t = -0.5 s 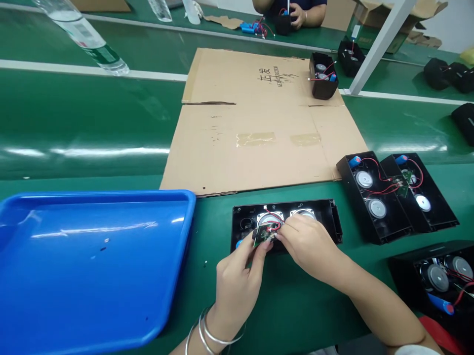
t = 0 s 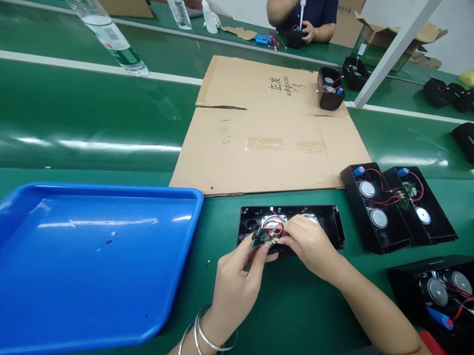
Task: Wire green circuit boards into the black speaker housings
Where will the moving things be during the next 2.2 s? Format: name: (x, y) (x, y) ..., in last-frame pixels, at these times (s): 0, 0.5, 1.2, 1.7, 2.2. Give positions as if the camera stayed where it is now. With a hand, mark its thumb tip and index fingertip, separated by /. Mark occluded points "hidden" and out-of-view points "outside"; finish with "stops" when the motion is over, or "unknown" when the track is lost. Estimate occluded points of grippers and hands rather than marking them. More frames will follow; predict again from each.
left hand: (268, 245)/(274, 234) (264, 242)/(267, 233) (268, 243)/(264, 242) (267, 244)/(264, 253) (267, 241)/(263, 247)
right hand: (279, 234)/(280, 241) (291, 221)/(290, 221) (285, 233)/(280, 238) (281, 235)/(275, 241) (279, 235)/(274, 238)

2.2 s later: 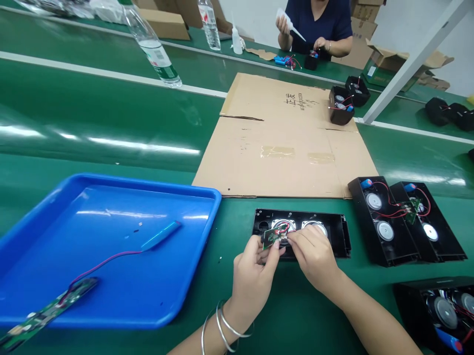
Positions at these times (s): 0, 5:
green circuit board: (275, 238) (414, 212)
left hand: (279, 242)/(275, 248) (267, 271)/(274, 236)

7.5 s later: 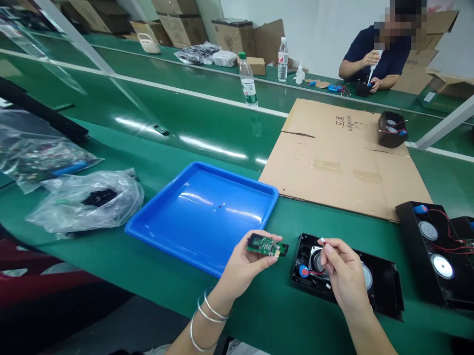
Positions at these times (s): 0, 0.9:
green circuit board: (267, 246) (289, 254)
left hand: (278, 257)/(270, 240) (296, 265)/(302, 235)
right hand: (325, 246)/(319, 246) (317, 252)/(312, 254)

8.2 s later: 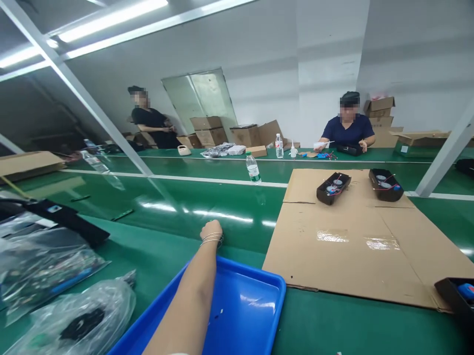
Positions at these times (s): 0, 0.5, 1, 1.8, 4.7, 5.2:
green circuit board: (223, 253) (245, 303) outside outside outside outside

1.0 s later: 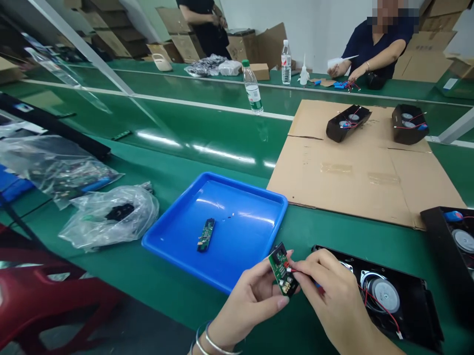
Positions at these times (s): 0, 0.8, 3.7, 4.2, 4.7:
green circuit board: (283, 269) (285, 279) (331, 291) (356, 281) (359, 277)
left hand: (288, 301)/(291, 252) (297, 287)/(294, 265) (330, 289)/(308, 267) (357, 280)/(330, 257) (357, 273)/(339, 257)
right hand: (299, 269)/(286, 270) (298, 271)/(299, 292) (374, 268)/(369, 275) (368, 296)/(351, 289) (376, 260)/(363, 258)

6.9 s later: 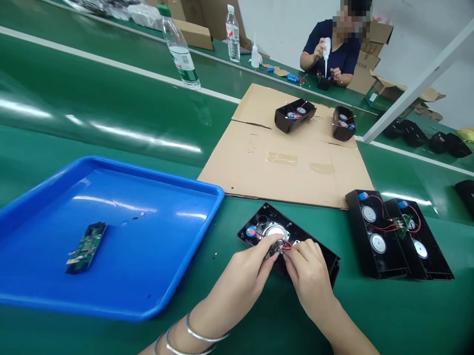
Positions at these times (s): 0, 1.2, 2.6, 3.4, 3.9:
black speaker housing: (289, 247) (289, 247) (289, 247) (281, 248) (425, 244)
green circuit board: (275, 248) (272, 241) (279, 252) (270, 253) (425, 262)
left hand: (274, 253)/(286, 239) (273, 246)/(276, 234) (282, 254)/(288, 244) (276, 253)/(277, 242) unknown
right hand: (287, 251)/(283, 261) (306, 264)/(299, 257) (295, 254)/(288, 261) (291, 288)/(302, 234) (440, 290)/outside

